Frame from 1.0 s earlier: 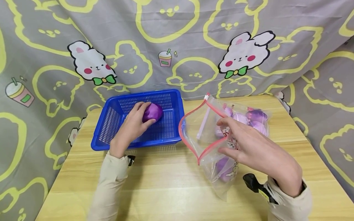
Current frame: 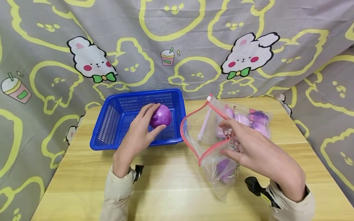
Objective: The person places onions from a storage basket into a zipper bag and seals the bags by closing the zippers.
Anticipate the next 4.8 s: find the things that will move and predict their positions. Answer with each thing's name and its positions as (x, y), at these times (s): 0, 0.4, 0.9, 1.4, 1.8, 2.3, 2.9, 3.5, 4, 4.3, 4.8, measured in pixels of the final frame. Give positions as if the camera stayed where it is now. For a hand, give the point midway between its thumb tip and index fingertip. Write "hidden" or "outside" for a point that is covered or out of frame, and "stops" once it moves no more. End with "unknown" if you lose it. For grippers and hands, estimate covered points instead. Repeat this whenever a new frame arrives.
purple onion: (160, 116) (169, 115) (192, 131) (210, 159) stops
clear bag with red zipper: (214, 147) (213, 147) (211, 151) (209, 146) (210, 145) (211, 149) (208, 147) (200, 150) (199, 151) (200, 152) (202, 152)
left hand: (163, 117) (170, 116) (193, 131) (193, 135) (194, 150) (196, 169) (196, 167) (173, 141) (164, 123) (164, 117) (163, 111)
right hand: (221, 140) (220, 141) (216, 143) (217, 144) (220, 141) (227, 132) (228, 133) (219, 136) stops

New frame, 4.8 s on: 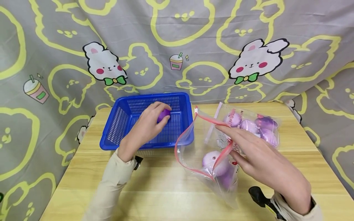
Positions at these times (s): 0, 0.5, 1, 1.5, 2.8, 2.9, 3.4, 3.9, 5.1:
purple onion: (163, 115) (163, 115) (163, 115) (165, 115) (166, 117) (166, 117) (164, 114) (162, 119) (196, 144)
clear bag with red zipper: (209, 155) (210, 156) (211, 155) (212, 154) (216, 159) (217, 159) (216, 159) (216, 160) (213, 165)
left hand: (171, 114) (171, 108) (169, 109) (167, 114) (168, 116) (167, 116) (166, 114) (166, 118) (198, 147)
right hand: (226, 139) (226, 140) (225, 140) (226, 139) (227, 139) (227, 141) (229, 145) (232, 151) (222, 150)

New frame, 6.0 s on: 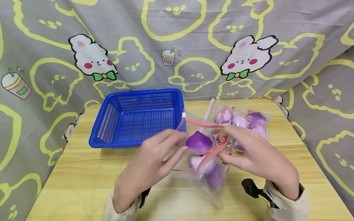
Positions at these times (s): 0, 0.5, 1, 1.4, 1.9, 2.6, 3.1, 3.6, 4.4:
purple onion: (202, 164) (206, 187) (189, 183) (192, 173) (195, 154) (203, 164) (213, 149) (204, 154) hidden
purple onion: (199, 144) (200, 164) (182, 158) (176, 159) (172, 156) (180, 168) (190, 157) (183, 165) (176, 163)
clear bag with red zipper: (201, 158) (197, 175) (195, 172) (191, 151) (181, 141) (186, 150) (196, 141) (188, 154) (177, 155)
left hand: (189, 143) (180, 140) (167, 135) (151, 121) (149, 121) (133, 121) (145, 123) (165, 140) (157, 143)
right hand: (220, 150) (223, 163) (216, 171) (229, 142) (211, 146) (235, 137) (252, 121) (201, 140) (159, 142)

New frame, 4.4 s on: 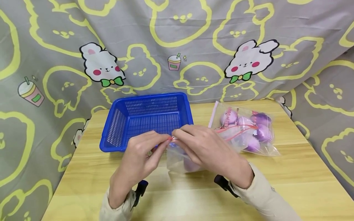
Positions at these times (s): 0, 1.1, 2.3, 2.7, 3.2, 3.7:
clear bag with red zipper: (191, 153) (199, 152) (200, 150) (201, 149) (204, 148) hidden
right hand: (173, 141) (185, 139) (207, 136) (217, 134) (231, 133) unknown

